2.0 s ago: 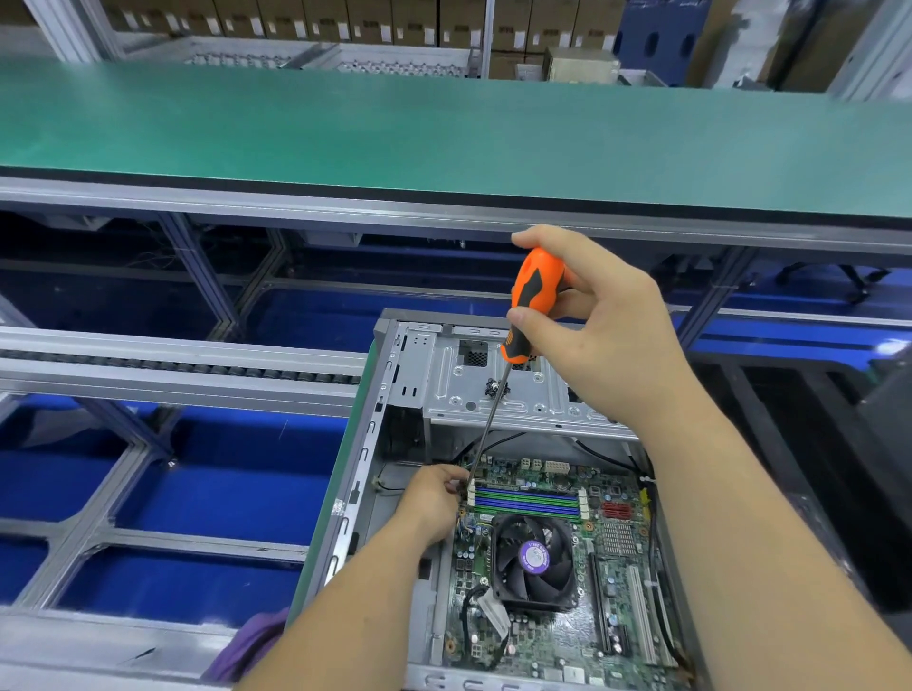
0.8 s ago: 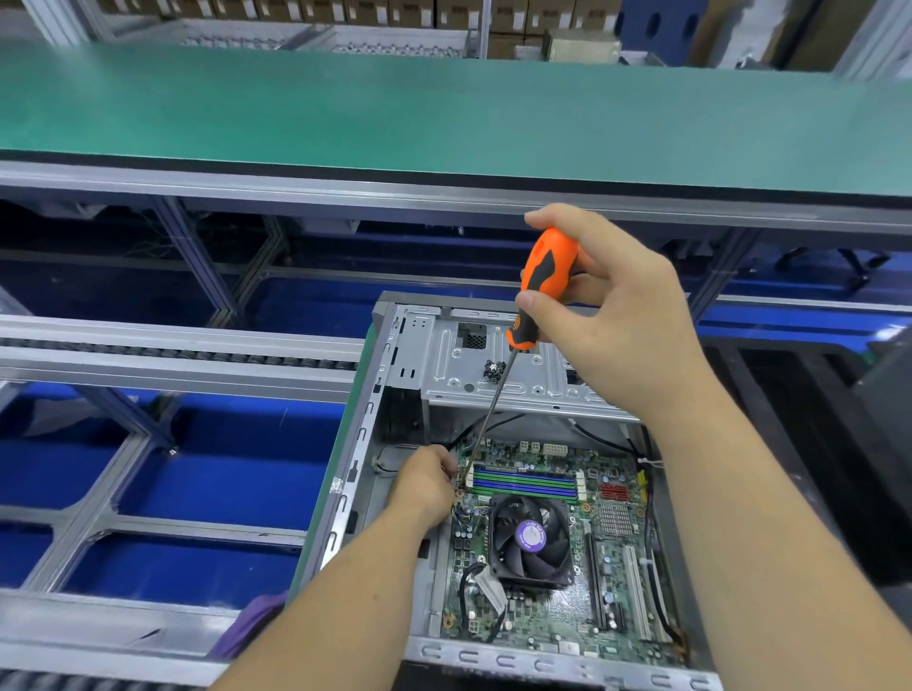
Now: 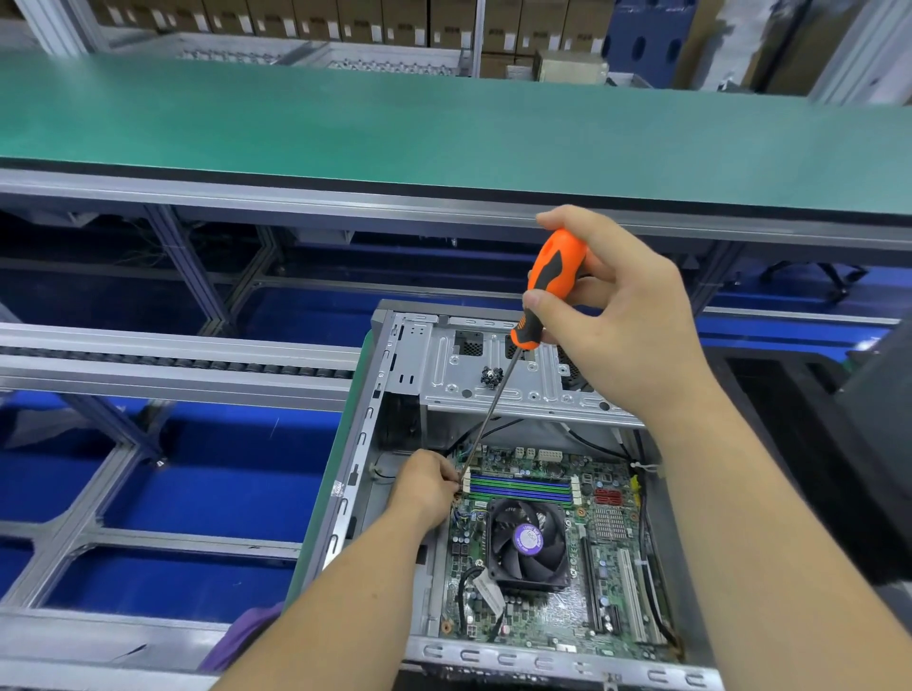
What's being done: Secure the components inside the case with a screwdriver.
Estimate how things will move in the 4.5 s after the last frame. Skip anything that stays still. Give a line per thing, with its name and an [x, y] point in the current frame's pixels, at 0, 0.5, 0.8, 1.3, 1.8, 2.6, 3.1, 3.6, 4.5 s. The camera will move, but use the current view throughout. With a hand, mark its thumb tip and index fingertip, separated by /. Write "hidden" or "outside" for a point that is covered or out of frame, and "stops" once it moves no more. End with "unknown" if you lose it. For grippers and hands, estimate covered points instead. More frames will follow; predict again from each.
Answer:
orange and black screwdriver: [524, 339] [528, 337] [528, 339] [525, 343] [540, 347] [555, 349] [546, 349] [540, 353] [510, 391]
right hand: [531, 300]/[536, 226] [533, 298]/[542, 225] [534, 298]/[543, 224] [533, 303]/[541, 230] [548, 303]/[560, 231] [568, 306]/[585, 234] [558, 305]/[573, 236] [549, 312]/[566, 236] [514, 354]/[519, 274]

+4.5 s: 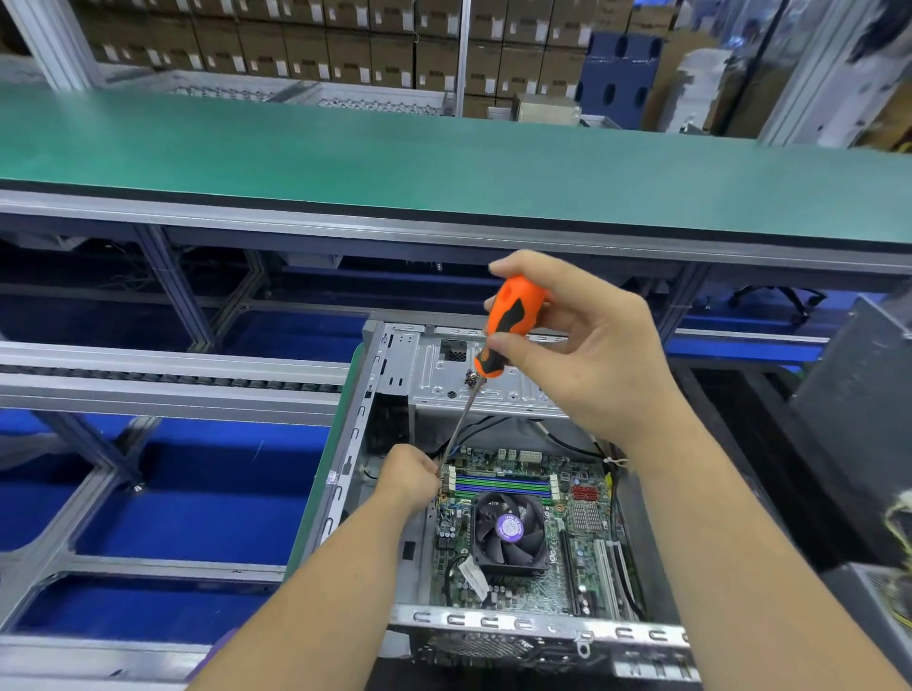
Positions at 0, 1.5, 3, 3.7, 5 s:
orange and black screwdriver: [487, 368] [502, 358] [453, 353] [458, 355] [467, 358]
left hand: [425, 486]/[435, 484] [438, 485]/[439, 490] [434, 505]/[437, 499] [439, 502]/[446, 499] [436, 494]/[439, 490]
right hand: [491, 339]/[493, 269] [506, 326]/[513, 259] [429, 318]/[427, 260] [436, 315]/[433, 260] [444, 325]/[446, 269]

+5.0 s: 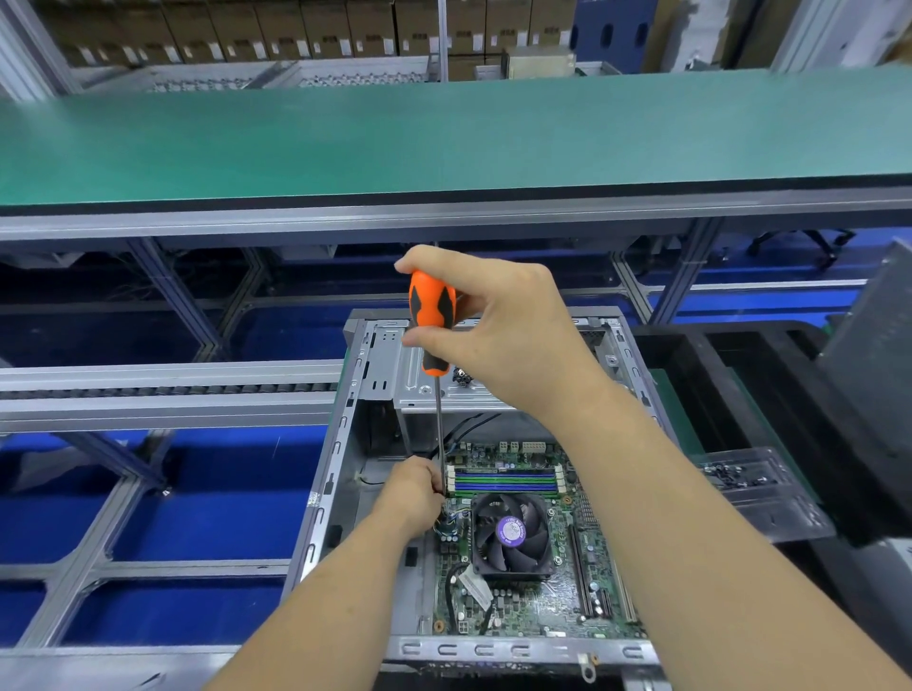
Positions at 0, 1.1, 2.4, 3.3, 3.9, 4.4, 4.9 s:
orange and black screwdriver: [435, 366] [434, 376] [428, 383] [435, 390] [425, 386] [427, 375] [433, 381]
left hand: [437, 494]/[438, 492] [432, 493]/[438, 497] [431, 495]/[439, 497] [429, 493]/[439, 500] [451, 476]/[444, 483] [444, 460]/[446, 471] [443, 461]/[448, 469]
right hand: [405, 333]/[401, 267] [413, 353]/[403, 282] [409, 364]/[383, 300] [408, 363]/[414, 303] [389, 362]/[389, 288] [399, 352]/[394, 283] [403, 362]/[390, 291]

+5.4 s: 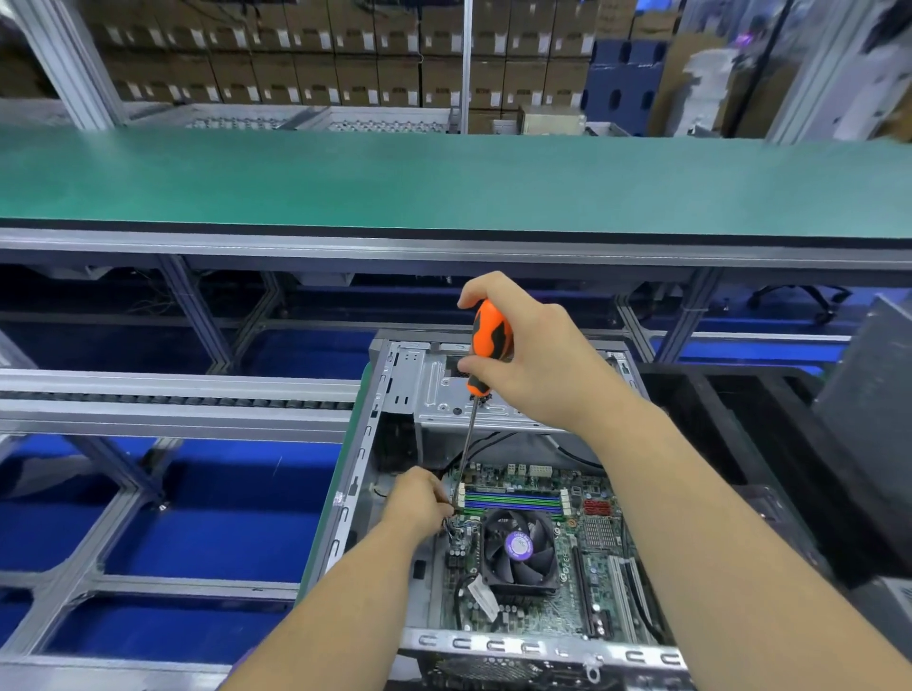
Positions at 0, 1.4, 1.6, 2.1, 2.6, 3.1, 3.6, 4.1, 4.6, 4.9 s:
right hand: [461, 361]/[459, 308] [467, 353]/[467, 305] [468, 353]/[468, 307] [475, 348]/[477, 309] [473, 344]/[475, 305] [479, 342]/[481, 303] [472, 350]/[474, 308] stops

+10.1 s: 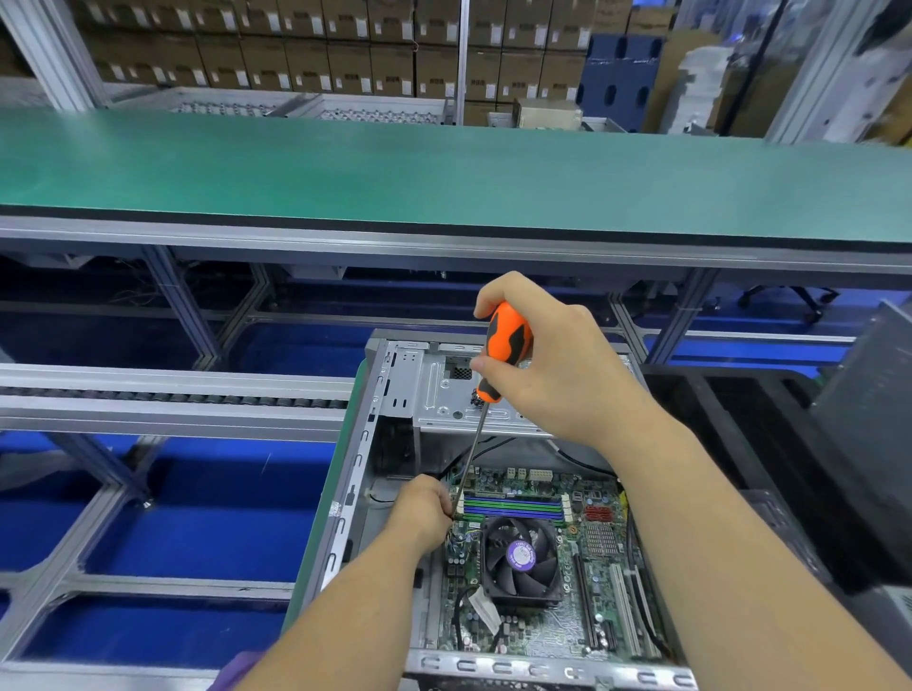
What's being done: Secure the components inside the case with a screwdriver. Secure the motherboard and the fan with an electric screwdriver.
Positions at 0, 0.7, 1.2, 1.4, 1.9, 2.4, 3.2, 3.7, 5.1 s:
orange and black screwdriver: [489, 393] [521, 372] [733, 305] [762, 338] [720, 449] hidden hidden hidden hidden
left hand: [444, 520]/[450, 522] [451, 522]/[448, 518] [561, 410]/[560, 436] [742, 390]/[731, 419] [702, 436]/[689, 436] [673, 466]/[686, 461] [601, 434]/[597, 435] outside outside
right hand: [474, 361]/[479, 322] [506, 340]/[547, 259] [760, 232]/[779, 252] [792, 276]/[788, 302] [711, 448]/[711, 467] [649, 511]/[652, 515] [668, 417]/[654, 392] outside outside

